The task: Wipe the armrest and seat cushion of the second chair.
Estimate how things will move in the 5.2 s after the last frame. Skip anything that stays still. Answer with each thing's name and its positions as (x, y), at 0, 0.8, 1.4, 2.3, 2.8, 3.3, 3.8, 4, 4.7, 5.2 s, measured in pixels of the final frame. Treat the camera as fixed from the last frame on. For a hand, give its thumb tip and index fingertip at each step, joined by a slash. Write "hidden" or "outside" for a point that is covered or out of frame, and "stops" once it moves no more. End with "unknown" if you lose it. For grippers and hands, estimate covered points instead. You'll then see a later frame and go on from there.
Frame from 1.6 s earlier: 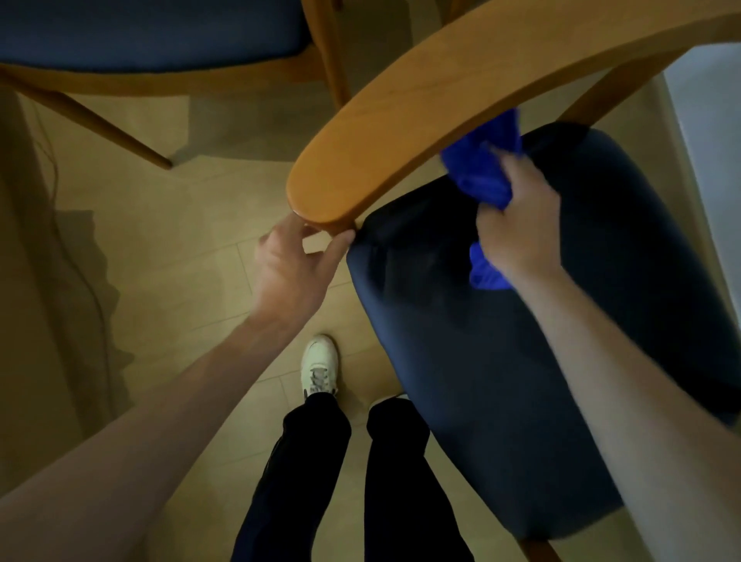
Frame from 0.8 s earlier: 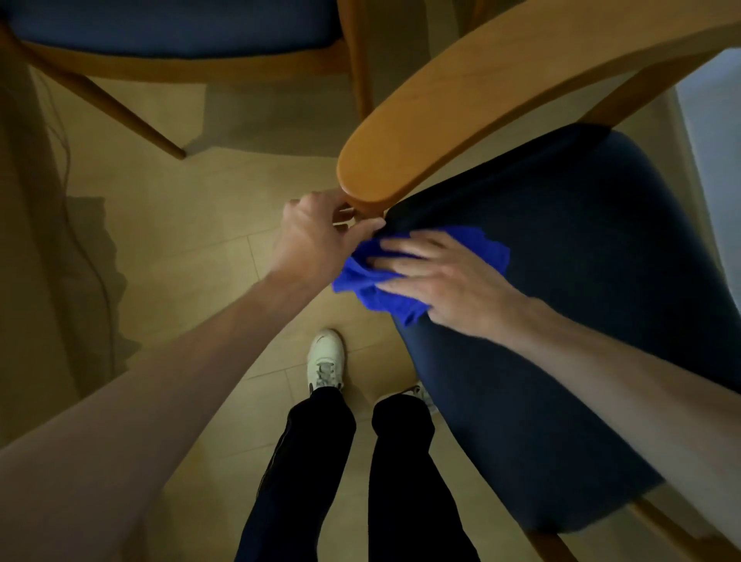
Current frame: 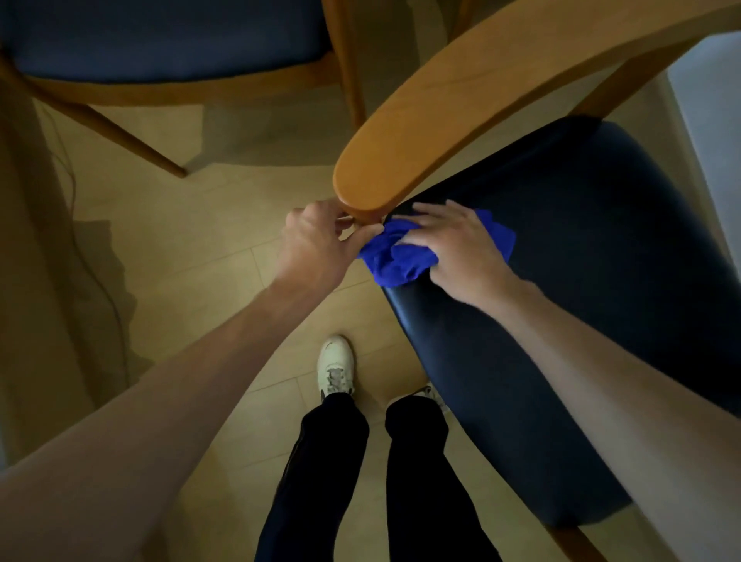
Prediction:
blue cleaning cloth: (426, 247) (546, 211) (544, 166) (455, 264) (671, 209) (482, 287) (649, 162) (540, 190) (657, 230) (613, 328)
left hand: (377, 225)/(361, 220) (388, 251)/(361, 228) (378, 253)/(357, 238) (369, 255)/(358, 241) (386, 262)/(384, 241) (396, 254)/(390, 242) (432, 234)/(430, 212) (435, 225)/(433, 205) (523, 240)/(528, 212) (481, 285)/(491, 261)
right hand: (432, 259)/(395, 241) (531, 264)/(532, 206) (538, 200)/(546, 147) (457, 310)/(449, 258) (667, 229)/(655, 197) (506, 313)/(485, 262) (639, 174)/(638, 144) (525, 231)/(520, 182) (643, 271)/(650, 229) (624, 373)/(628, 327)

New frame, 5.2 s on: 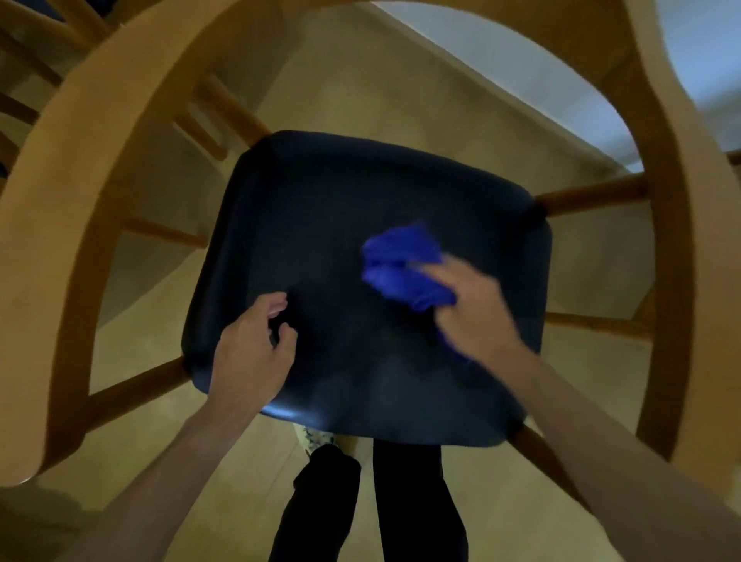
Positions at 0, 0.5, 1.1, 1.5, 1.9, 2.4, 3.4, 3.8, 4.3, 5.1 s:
blue cleaning cloth: (409, 272) (330, 393) (381, 383) (525, 364) (367, 391) (500, 441) (332, 405) (319, 419) (211, 396) (369, 436)
left hand: (285, 323)/(283, 295) (281, 379)/(288, 350) (286, 429)/(293, 401) (305, 421)/(312, 392) (283, 433)/(293, 402) (239, 439)/(253, 407) (177, 420)/(184, 393) (161, 428)/(178, 399) (162, 420)/(185, 388) (378, 400)/(398, 371)
right hand: (441, 299)/(416, 264) (327, 443)/(314, 391) (383, 436)/(377, 381) (519, 392)/(529, 352) (347, 443)/(364, 388) (483, 474)/(505, 435) (301, 450)/(334, 406) (317, 464)/(334, 418) (201, 449)/(217, 398) (363, 469)/(363, 417)

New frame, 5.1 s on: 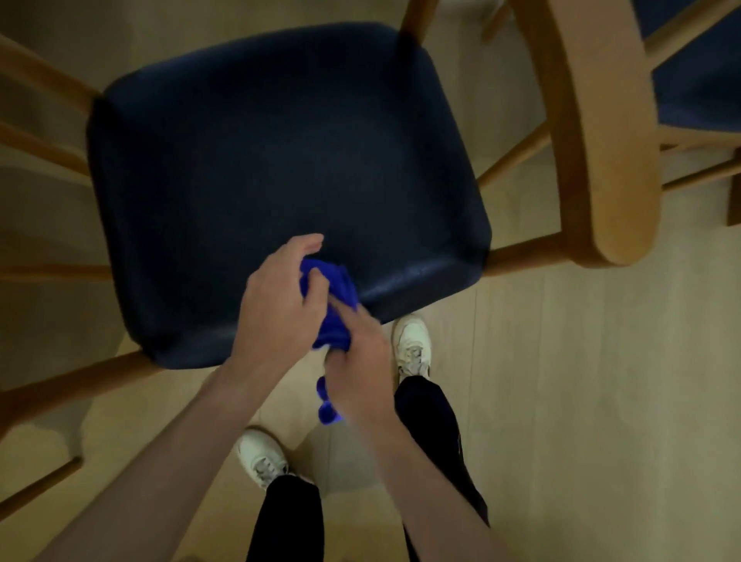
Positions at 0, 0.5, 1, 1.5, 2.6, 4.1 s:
blue cleaning cloth: (331, 315) (427, 202) (471, 188) (427, 71) (407, 59) (134, 108)
left hand: (311, 268)/(319, 233) (347, 216)/(358, 175) (367, 153)/(378, 118) (314, 132)/(324, 97) (260, 105)/(268, 67) (111, 170)/(92, 149)
right hand: (340, 347)/(317, 301) (407, 248)/(429, 194) (455, 182)/(499, 176) (415, 84)/(439, 59) (405, 90)/(415, 40) (166, 125)/(121, 114)

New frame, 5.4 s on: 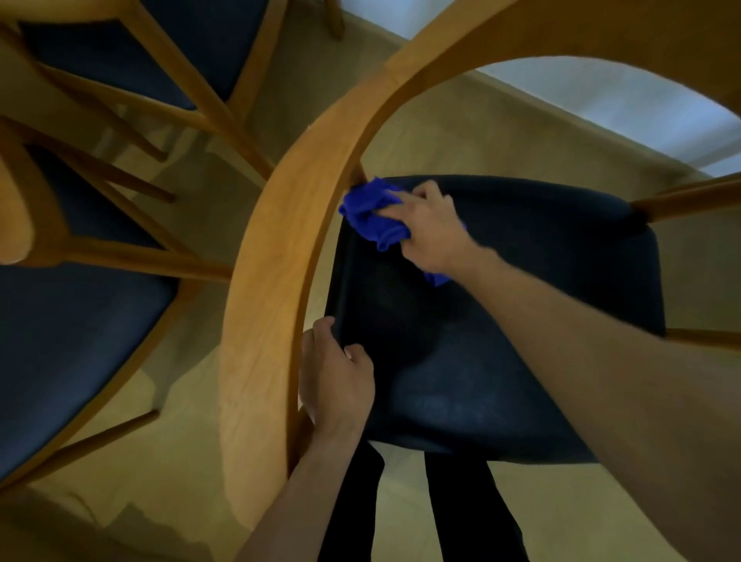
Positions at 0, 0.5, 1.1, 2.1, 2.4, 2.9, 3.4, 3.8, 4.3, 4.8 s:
blue cleaning cloth: (382, 218) (536, 328) (515, 294) (444, 377) (353, 434) (559, 429) (310, 485) (401, 544) (261, 459) (173, 450)
left hand: (348, 338)/(331, 313) (422, 332)/(418, 311) (427, 322)/(431, 303) (356, 462)/(368, 434) (319, 481)/(323, 451) (391, 484)/(394, 455) (293, 520)/(302, 498) outside/(416, 525) (202, 437)/(178, 399) outside
right hand: (402, 232)/(374, 211) (566, 351)/(530, 329) (498, 346)/(505, 294) (429, 429)/(435, 375) (377, 471)/(351, 429) (542, 463)/(554, 420) (322, 514)/(305, 465) outside/(402, 508) (349, 444)/(367, 372) (274, 411)/(298, 331)

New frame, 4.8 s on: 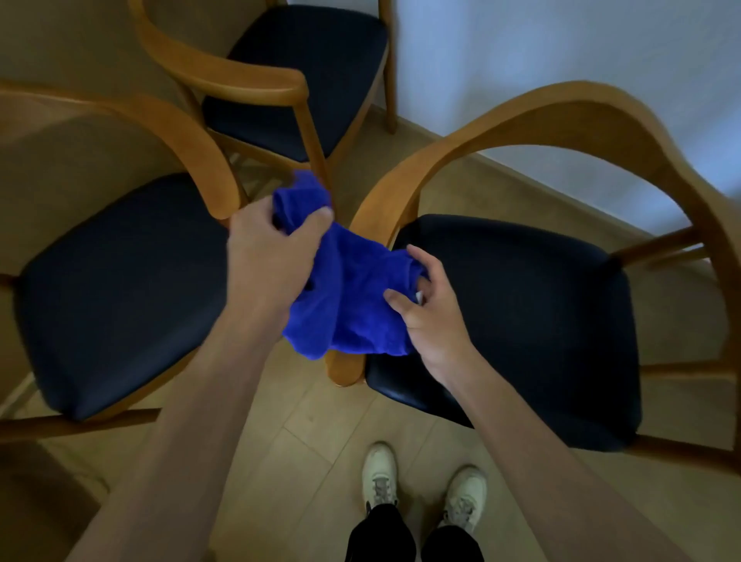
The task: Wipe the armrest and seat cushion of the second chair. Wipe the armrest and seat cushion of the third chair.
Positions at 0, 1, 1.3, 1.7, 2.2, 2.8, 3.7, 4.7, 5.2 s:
blue cleaning cloth: (345, 284) (356, 268) (377, 299) (366, 297) (365, 291) (458, 251) (491, 178) (519, 111) (537, 93)
wooden armchair with dark seat: (515, 327) (515, 327) (515, 327) (515, 327) (515, 327) (567, 302) (572, 271) (578, 226) (588, 221)
left hand: (327, 208)/(315, 217) (342, 323)/(319, 286) (337, 355)/(344, 316) (373, 310)/(316, 266) (391, 309)/(333, 246) (477, 267)/(426, 209) (508, 197)/(474, 134) (530, 127)/(511, 62) (557, 107)/(536, 38)
right hand: (383, 292)/(402, 248) (349, 239)/(359, 203) (411, 300)/(410, 273) (384, 288)/(374, 299) (505, 311)/(512, 285) (553, 299)/(561, 261) outside outside (735, 247)/outside

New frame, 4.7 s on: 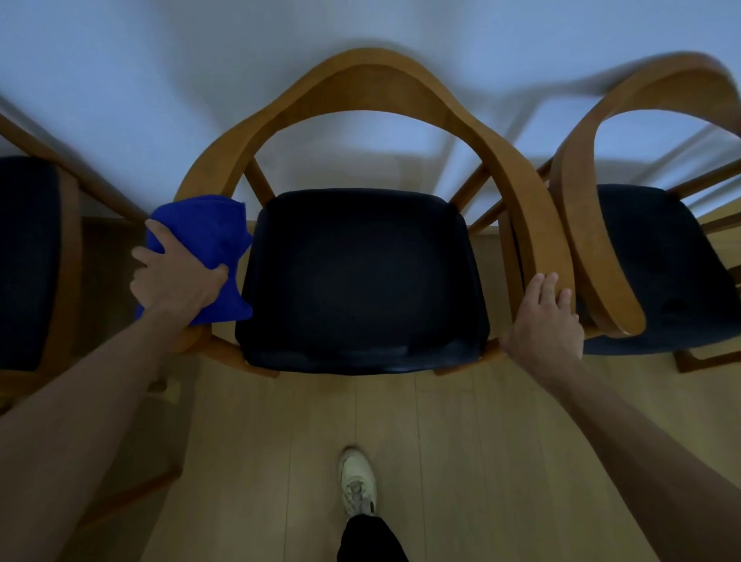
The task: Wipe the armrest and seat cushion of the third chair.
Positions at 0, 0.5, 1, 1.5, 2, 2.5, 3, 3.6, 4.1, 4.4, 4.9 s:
blue cleaning cloth: (203, 257) (199, 246) (79, 363) outside outside outside outside outside outside outside outside
left hand: (226, 266)/(156, 218) (232, 247)/(154, 197) (85, 332)/(73, 304) outside outside outside outside outside outside outside outside
right hand: (503, 333)/(543, 273) (449, 309)/(485, 256) (80, 322)/(85, 306) outside outside outside outside outside outside outside outside

